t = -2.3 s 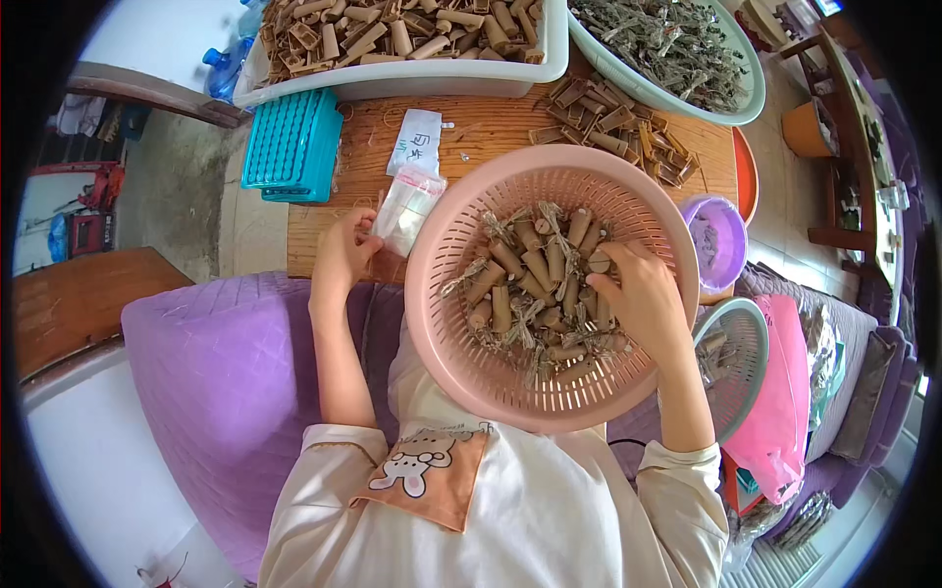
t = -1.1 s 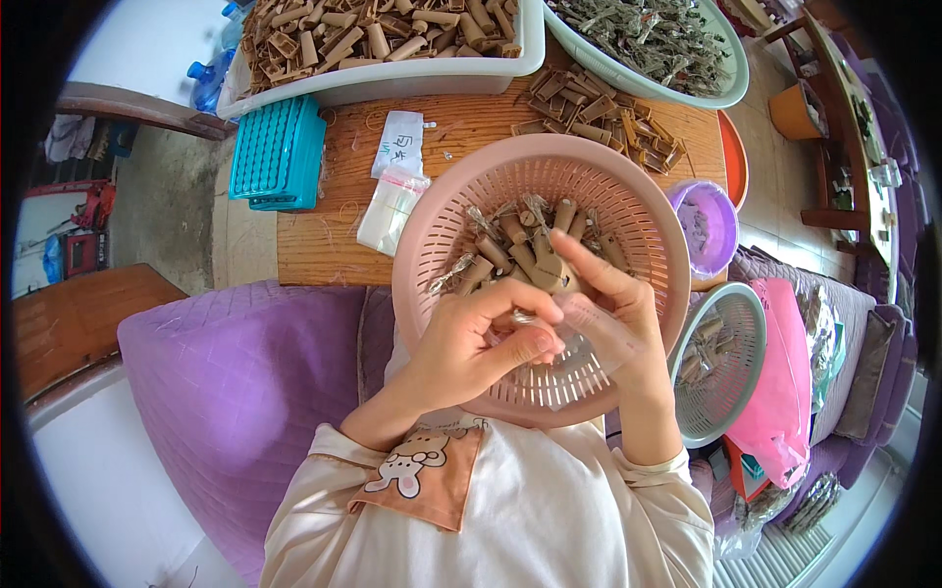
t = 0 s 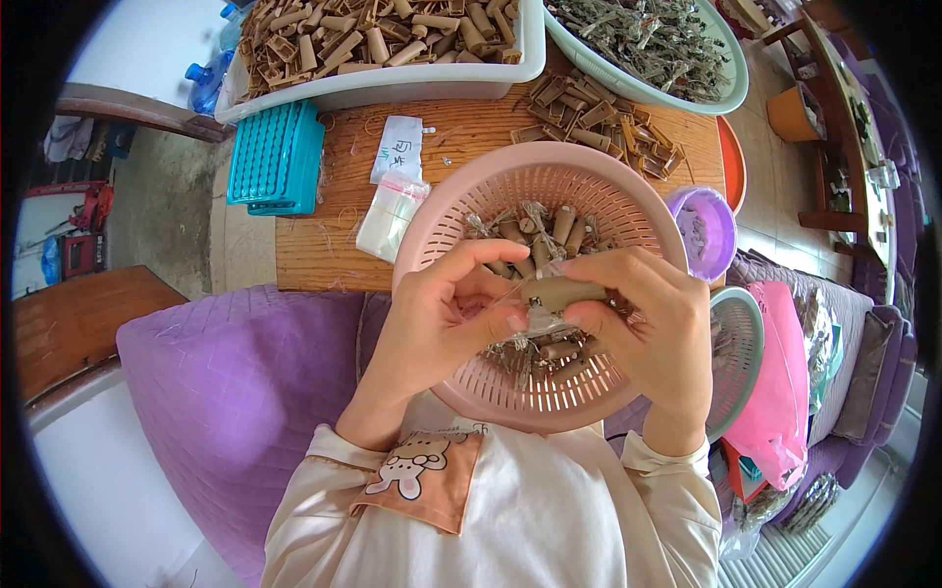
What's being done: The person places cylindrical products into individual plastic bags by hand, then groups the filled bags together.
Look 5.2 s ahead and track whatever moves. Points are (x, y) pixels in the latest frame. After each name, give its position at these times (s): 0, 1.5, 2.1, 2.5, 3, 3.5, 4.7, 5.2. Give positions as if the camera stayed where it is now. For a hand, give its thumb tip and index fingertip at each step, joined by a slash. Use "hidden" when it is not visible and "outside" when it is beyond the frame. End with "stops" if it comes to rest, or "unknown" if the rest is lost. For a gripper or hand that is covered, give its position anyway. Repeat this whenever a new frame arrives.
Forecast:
brown cylinder with wrapped tassel: (561, 294) (539, 295) (527, 316) (518, 331) (532, 347) (526, 422) hidden hidden
small clear plastic bag: (536, 304) (547, 288) (528, 356) (527, 326) (541, 344) (533, 412) hidden hidden
brown cylinder with wrapped tassel: hidden hidden (608, 263) (608, 263) (608, 263) (608, 263) (613, 262) (674, 253)
left hand: (524, 317)/(518, 252) (507, 291)/(482, 217) (527, 294)/(537, 276) (411, 207)/(417, 196) (516, 291)/(518, 293) (530, 356)/(530, 339) (375, 211)/(359, 222) (361, 249)/(350, 233)
right hand: (579, 309)/(583, 271) (556, 290)/(541, 254) (536, 316)/(538, 291) (555, 321)/(539, 269) (578, 335)/(531, 289) (625, 392)/(556, 408) (623, 313)/(611, 285) (647, 263)/(639, 256)

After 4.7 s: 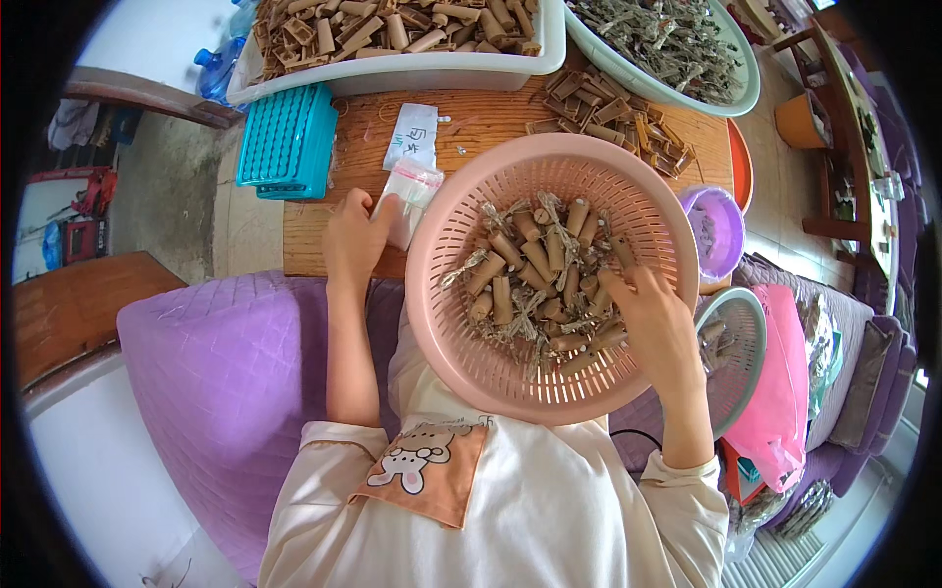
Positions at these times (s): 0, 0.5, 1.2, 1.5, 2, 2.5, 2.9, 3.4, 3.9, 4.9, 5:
brown cylinder with wrapped tassel: (624, 256) (686, 248) (689, 230) (654, 239) (642, 213) (573, 244) (615, 232) (661, 247) (597, 277) (553, 289) (551, 289)
small clear plastic bag: hidden (386, 222) (350, 219) (356, 214) (598, 328) (562, 292) (564, 266) (579, 263) (563, 287) (572, 279) (575, 281)
left hand: (385, 198)/(368, 208) (369, 236)/(358, 220) (338, 212)/(337, 209) (346, 204)/(351, 192) (575, 339)/(590, 280) (548, 282)/(546, 257) (549, 279)/(533, 234) (555, 298)/(539, 237) (575, 321)/(566, 246) (566, 304)/(545, 212) (565, 306)/(546, 215)
right hand: (633, 307)/(621, 279) (659, 257)/(651, 250) (704, 241)/(663, 231) (656, 241)/(636, 235) (630, 227)/(600, 208) (581, 271)/(566, 227) (615, 258)/(613, 220) (663, 269)/(683, 230) (610, 281)/(621, 260) (576, 315)/(585, 231) (581, 313)/(574, 241)

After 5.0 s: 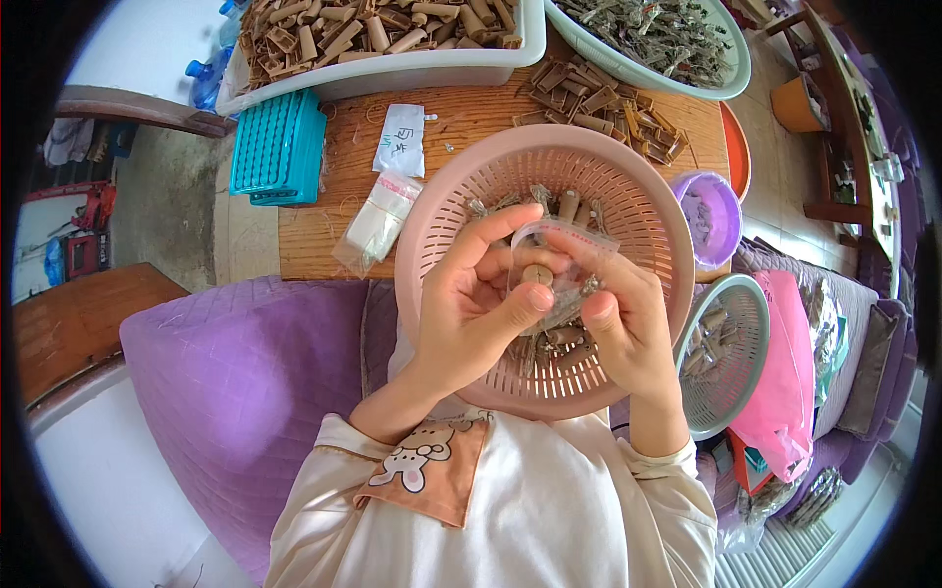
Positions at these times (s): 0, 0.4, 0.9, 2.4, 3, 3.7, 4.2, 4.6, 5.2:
brown cylinder with wrapped tassel: (536, 282) (567, 291) hidden (547, 304) (546, 304) (543, 304) (549, 329) (569, 323) hidden
small clear plastic bag: (559, 273) (589, 280) (560, 329) (550, 292) (547, 292) (543, 292) (562, 323) (591, 323) hidden
left hand: (549, 299)/(529, 208) (527, 273)/(500, 198) (550, 285)/(562, 266) (480, 235)/(481, 223) (534, 278)/(546, 257) (385, 177)/(377, 163) (547, 276)/(537, 255) (544, 265)/(546, 254) (349, 199)/(334, 210)
right hand: (566, 306)/(558, 233) (613, 255)/(587, 229) (564, 306)/(563, 280) (564, 284)/(559, 254) (554, 285)/(555, 238) (564, 293)/(557, 259) (619, 313)/(568, 279) (650, 262)/(619, 283) (741, 312)/(746, 328)

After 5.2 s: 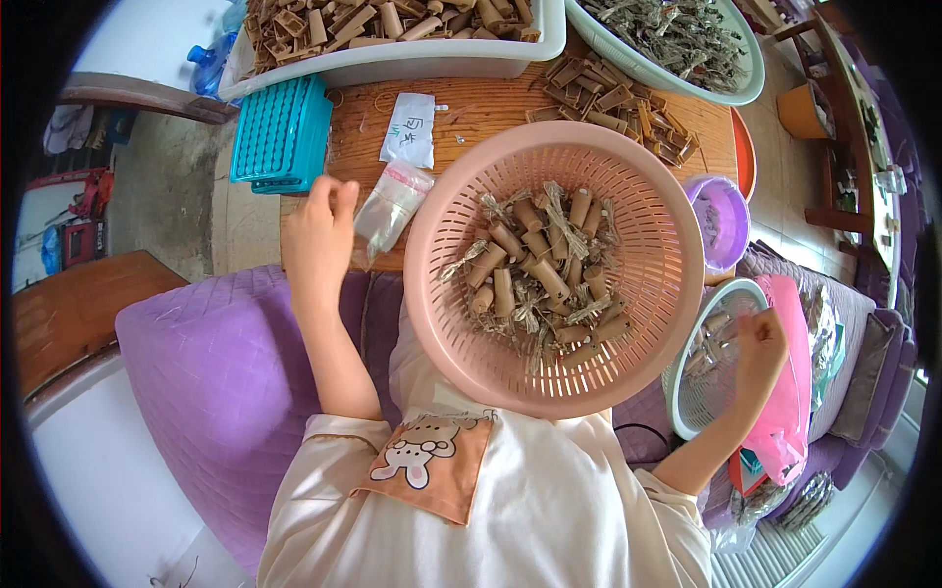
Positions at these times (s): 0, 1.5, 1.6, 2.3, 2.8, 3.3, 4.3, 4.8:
brown cylinder with wrapped tassel: (596, 281) (595, 287) (596, 290) (593, 292) (641, 271) (573, 279) (630, 268) (581, 303)
small clear plastic bag: hidden (533, 295) (526, 283) (527, 269) (580, 379) (574, 393) (567, 295) (550, 309)
left hand: (357, 189)/(340, 199) (510, 312)/(515, 276) (501, 299)/(506, 267) (517, 268)/(528, 254) (566, 372)/(567, 359) (554, 372)/(559, 350) (544, 327)/(531, 268) (562, 328)/(553, 268)
right hand: (745, 316)/(749, 332) (602, 320)/(588, 291) (597, 323)/(590, 291) (604, 313)/(596, 283) (668, 305)/(636, 237) (576, 303)/(549, 257) (644, 291)/(662, 260) (604, 311)/(607, 285)

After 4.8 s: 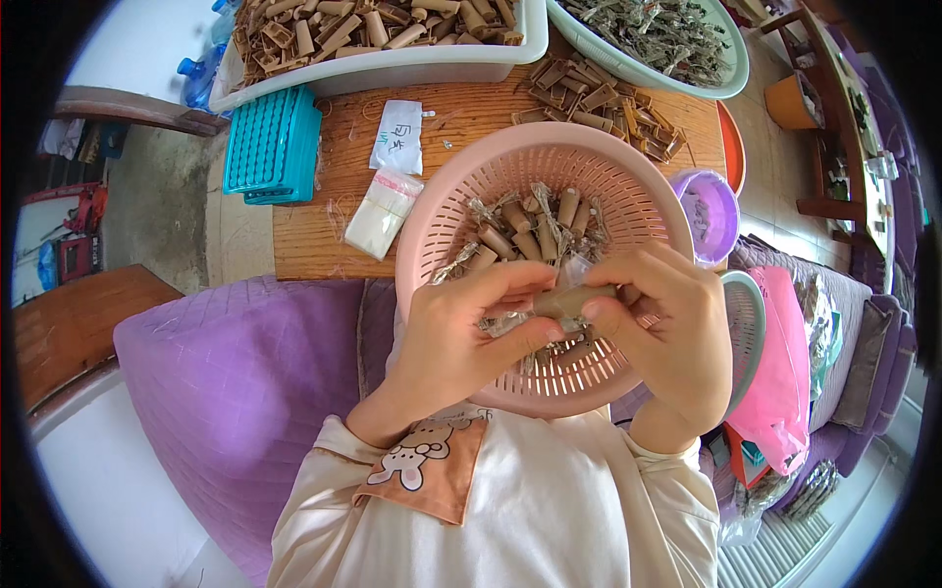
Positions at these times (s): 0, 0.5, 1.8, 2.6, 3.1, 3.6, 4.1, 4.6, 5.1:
brown cylinder with wrapped tassel: (574, 303) (542, 316) (531, 346) (579, 371) (590, 396) hidden hidden hidden hidden
small clear plastic bag: (542, 309) (551, 301) (525, 334) (585, 368) (597, 384) (705, 345) hidden hidden hidden
brown cylinder with wrapped tassel: hidden hidden (519, 218) (519, 218) (519, 218) (519, 218) (519, 221) (585, 153) (579, 255)
small clear plastic bag: hidden hidden hidden hidden hidden hidden (376, 229) (335, 245) (579, 313)
left hand: (554, 327)/(544, 268) (547, 311)/(535, 242) (368, 205)/(374, 197) (577, 307)/(576, 311) (576, 353)/(579, 338) (359, 210)/(341, 210) (358, 236)/(349, 225) (321, 245)/(323, 235) (547, 297)/(558, 259)
right hand: (596, 309)/(598, 283) (546, 344)/(559, 281) (560, 346)/(552, 307) (612, 337)/(580, 304) (633, 348)/(627, 368) (718, 333)/(730, 330) (531, 248)/(542, 226) (601, 170)/(586, 146) (622, 239)/(562, 237)

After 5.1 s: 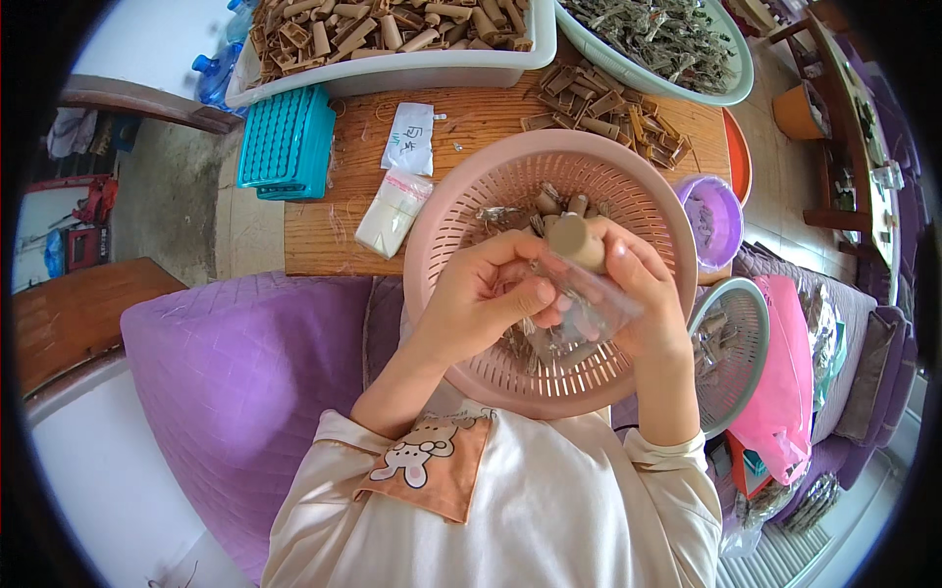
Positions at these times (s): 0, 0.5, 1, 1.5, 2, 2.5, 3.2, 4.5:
brown cylinder with wrapped tassel: (575, 243) (607, 197) (609, 214) (566, 251) (528, 293) (520, 279) (565, 258) (549, 259)
small clear plastic bag: (580, 309) (559, 239) (549, 247) (536, 276) (537, 309) (532, 263) (572, 243) (541, 244)
left hand: (549, 292)/(561, 256) (521, 266)/(506, 218) (531, 270)/(520, 216) (551, 296)/(542, 230) (540, 265)/(521, 197) (525, 256)/(506, 201) (565, 297)/(545, 250) (540, 267)/(522, 233)
right hand: (622, 236)/(565, 234) (616, 224)/(605, 194) (634, 234)/(648, 210) (592, 264)/(590, 239) (547, 308)/(538, 248) (552, 262)/(548, 231) (565, 290)/(578, 205) (525, 292)/(551, 220)

